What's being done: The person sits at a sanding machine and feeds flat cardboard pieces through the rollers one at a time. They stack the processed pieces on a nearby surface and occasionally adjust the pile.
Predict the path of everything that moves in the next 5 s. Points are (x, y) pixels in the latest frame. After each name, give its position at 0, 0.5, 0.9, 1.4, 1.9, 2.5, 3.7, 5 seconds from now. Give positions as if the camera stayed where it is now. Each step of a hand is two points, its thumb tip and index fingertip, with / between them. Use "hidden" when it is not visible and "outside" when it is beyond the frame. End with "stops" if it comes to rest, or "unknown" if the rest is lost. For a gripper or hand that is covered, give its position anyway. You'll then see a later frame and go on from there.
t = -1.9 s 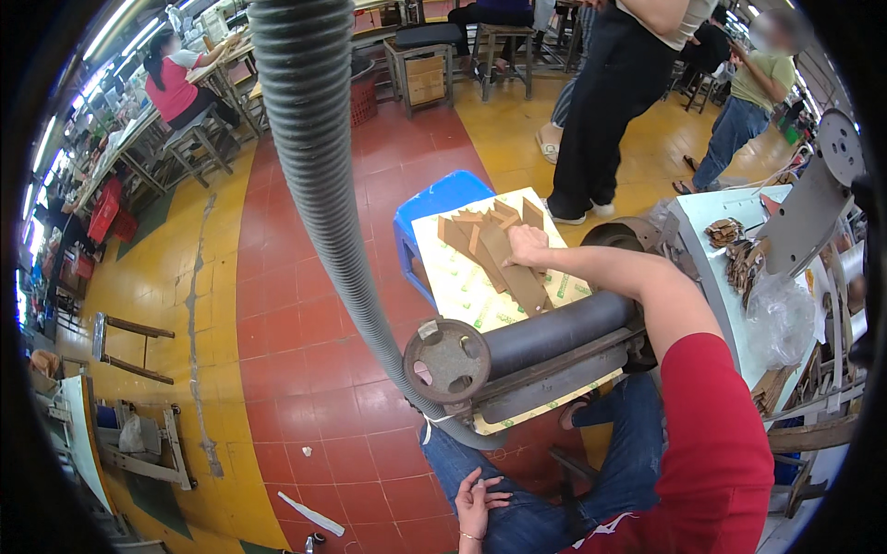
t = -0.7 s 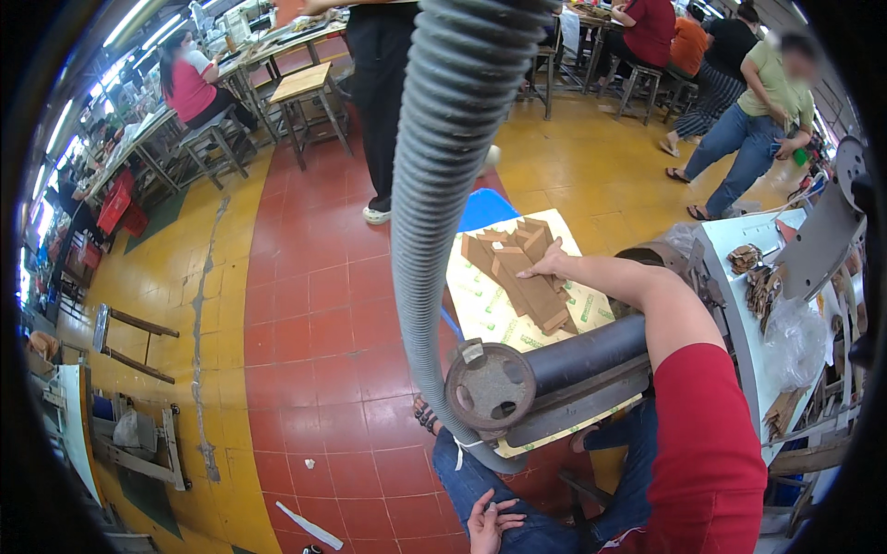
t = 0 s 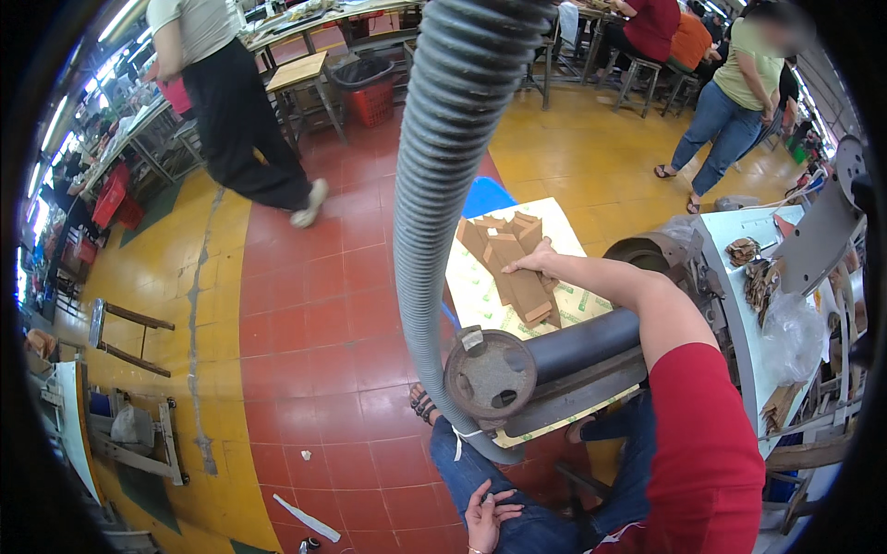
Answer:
stack of brown cardboard strips: (513, 263) (536, 202) (662, 448) (636, 518) (679, 491) (640, 504) (637, 493) (591, 535)
left hand: (487, 496)/(488, 483) (505, 495)/(500, 479) (607, 538)/(622, 440) (645, 544)/(653, 496) (672, 521)/(652, 488) (619, 505)/(637, 479) (619, 484)/(635, 469) outside/(596, 538)
right hand: (504, 270)/(545, 242) (525, 188)/(524, 184) (698, 486)/(700, 381) outside/(677, 499) (674, 516)/(659, 490) (657, 524)/(672, 478) (648, 534)/(664, 509) (642, 542)/(623, 506)

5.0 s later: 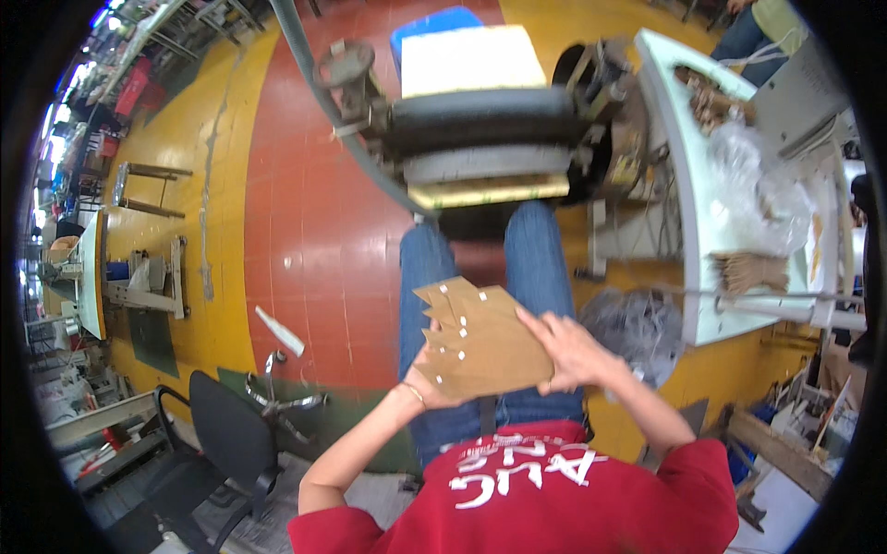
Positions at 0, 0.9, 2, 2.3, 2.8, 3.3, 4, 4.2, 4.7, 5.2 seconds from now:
stack of brown cardboard strips: (485, 339) (467, 363) (462, 367) (462, 367) (455, 386) (466, 374) (464, 382) (463, 381) (435, 376) (463, 359)
left hand: (485, 392)/(494, 352) (502, 398)/(515, 357) (492, 400)/(498, 368) (495, 401)/(507, 366) (470, 428)/(461, 406) (473, 409)/(488, 376) (509, 424)/(509, 392) (508, 423)/(511, 393) (455, 404)/(457, 356) (453, 377)/(455, 332)
right hand: (545, 383)/(521, 308) (547, 389)/(557, 369) (522, 404)/(528, 384) (541, 376)/(552, 357) (527, 383)/(534, 362) (513, 397)/(512, 386) (545, 385)/(552, 368) (535, 409)/(538, 393) (536, 364)/(540, 342) (556, 350)/(536, 337)

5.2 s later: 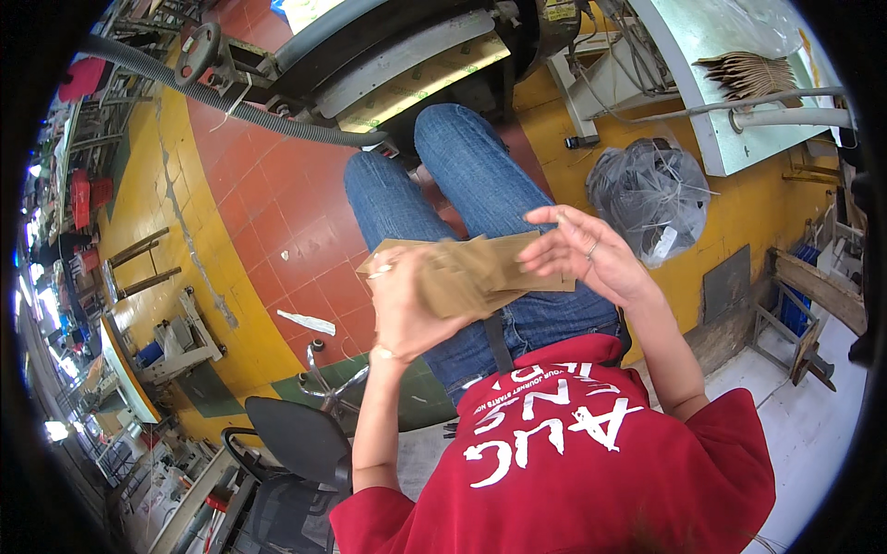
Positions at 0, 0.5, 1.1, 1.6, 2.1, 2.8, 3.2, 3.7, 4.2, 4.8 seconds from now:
stack of brown cardboard strips: (457, 277) (433, 324) (462, 303) (467, 296) (468, 291) (455, 302) (454, 321) (450, 315) (448, 347) (468, 336)
left hand: (457, 301)/(433, 250) (459, 360)/(428, 311) (510, 344)/(502, 308) (520, 328)/(533, 307) (524, 312)/(534, 287) (499, 330)/(496, 304) (492, 376)/(484, 328) (486, 346)/(495, 320) (503, 380)/(475, 330) (518, 379)/(510, 333)
right hand: (557, 229)/(529, 221) (552, 289)/(556, 245) (558, 277)/(568, 227) (566, 314)/(553, 302) (566, 321)/(558, 305) (533, 276)/(528, 245) (519, 280)/(521, 240) (527, 329)/(516, 320) (536, 280)/(541, 244) (547, 322)/(542, 310)

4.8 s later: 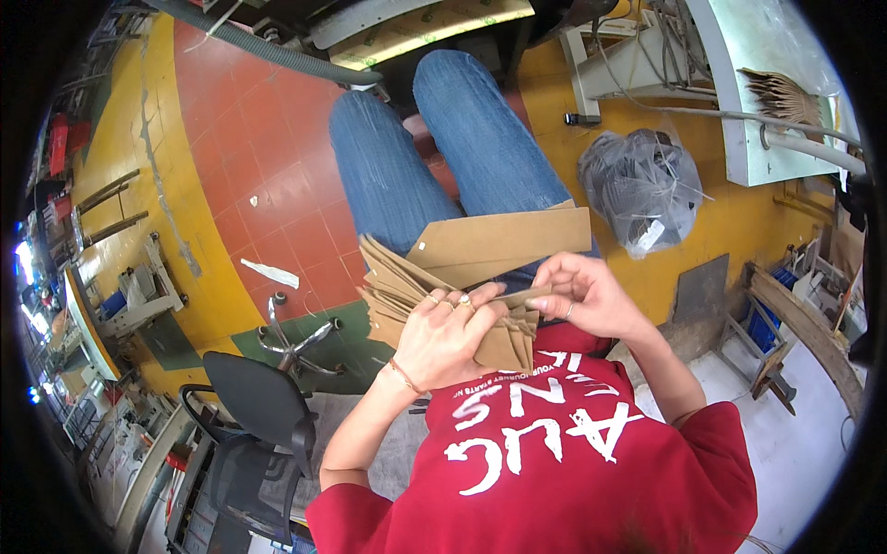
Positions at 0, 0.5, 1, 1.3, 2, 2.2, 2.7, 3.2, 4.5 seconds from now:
stack of brown cardboard strips: (450, 307) (445, 317) (446, 318) (448, 319) (491, 274) (479, 249) (484, 245) (510, 217) (411, 228)
left hand: (500, 361)/(499, 310) (491, 359)/(499, 331) (496, 351)/(502, 339) (496, 351)/(502, 341) (549, 312)/(558, 234) (553, 263)/(552, 185) (548, 259)/(569, 187) (541, 223)/(524, 131) (382, 193)/(410, 148)
right hand: (541, 303)/(535, 288) (534, 329)/(535, 333) (534, 333)/(526, 336) (536, 335)/(527, 336) (571, 243)/(571, 237) (582, 224)/(583, 212) (586, 207)/(568, 183) (506, 275)/(545, 104) (453, 288)/(460, 178)

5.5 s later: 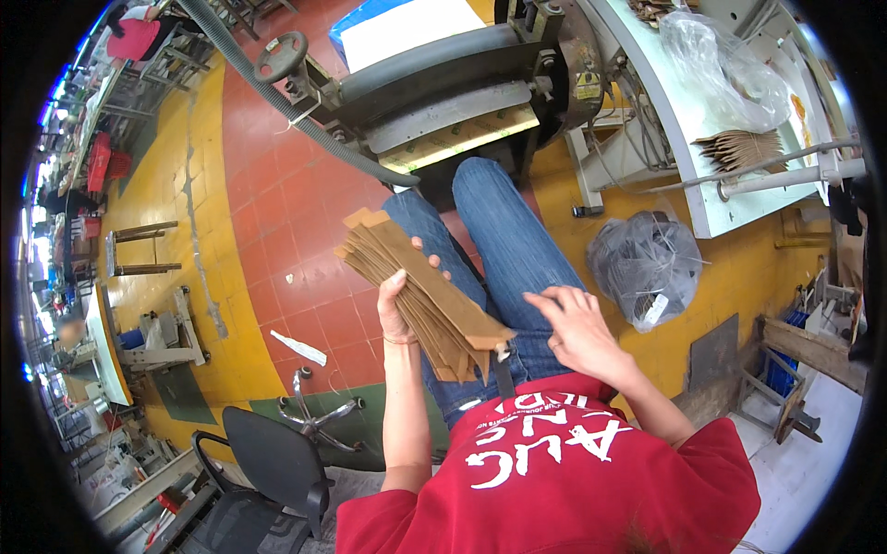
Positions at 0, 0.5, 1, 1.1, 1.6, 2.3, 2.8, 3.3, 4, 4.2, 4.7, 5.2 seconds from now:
stack of brown cardboard strips: (425, 295) (464, 298) (451, 282) (456, 280) (453, 275) (476, 241) (489, 247) (541, 274) (495, 289) (495, 291) (488, 285) (525, 278)
left hand: (400, 276)/(417, 242) (461, 331)/(458, 264) (430, 298)/(422, 258) (436, 289)/(429, 256) (449, 291)/(441, 257) (441, 240)/(477, 209) (498, 249)/(500, 216) (500, 267)/(513, 233) (446, 267)/(525, 241) (445, 294)/(511, 253) (453, 298)/(500, 233) (517, 310)/(548, 245)
right hand: (560, 332)/(534, 295) (482, 364)/(473, 263) (464, 362)/(479, 248) (466, 351)/(492, 245) (475, 355)/(492, 258) (484, 329)/(503, 247) (507, 317)/(543, 251) (553, 313)/(537, 251) (770, 195)/(782, 182) (751, 177)/(753, 173) (755, 226)/(753, 229) (598, 260)/(606, 246)

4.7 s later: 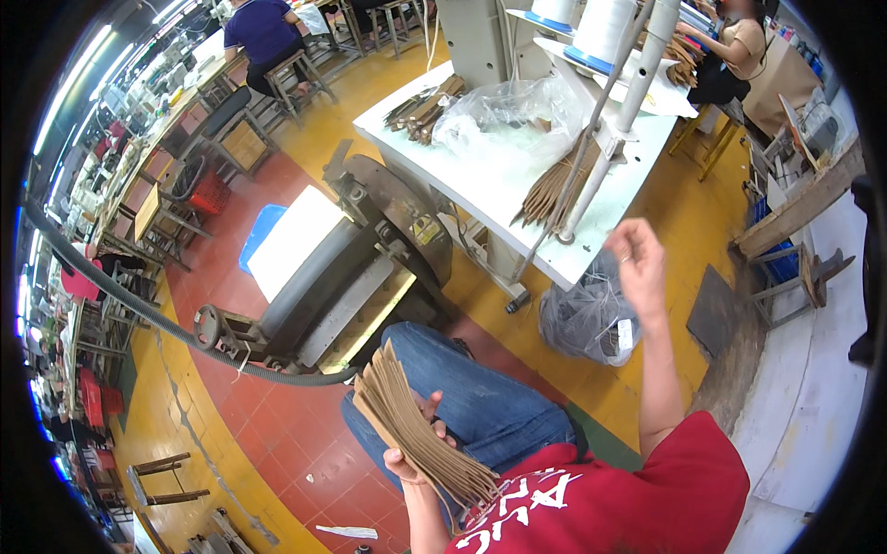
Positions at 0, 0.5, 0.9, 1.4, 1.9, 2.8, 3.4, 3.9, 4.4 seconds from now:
stack of brown cardboard strips: (419, 432) (436, 417) (400, 446) (398, 443) (491, 466) (448, 419) (453, 410) (477, 435) (483, 393)
thin rubber band: hidden (463, 396) (464, 370) (438, 400) (454, 406) (480, 416) (473, 384) (475, 450) (482, 405)
left hand: (395, 453)/(411, 390) (435, 444)/(446, 382) (375, 450)/(404, 413) (380, 459)/(400, 407) (518, 448)/(512, 418) (435, 437)/(437, 408) (459, 421)/(445, 395) (479, 468)/(473, 408) (490, 419)/(471, 373)
right hand: (611, 236)/(613, 238) (465, 383)/(467, 369) (478, 366)/(470, 349) (437, 434)/(410, 374) (503, 455)/(427, 424) (514, 411)/(546, 400) (504, 378)/(507, 329) (523, 406)/(465, 373) (508, 400)/(524, 295)

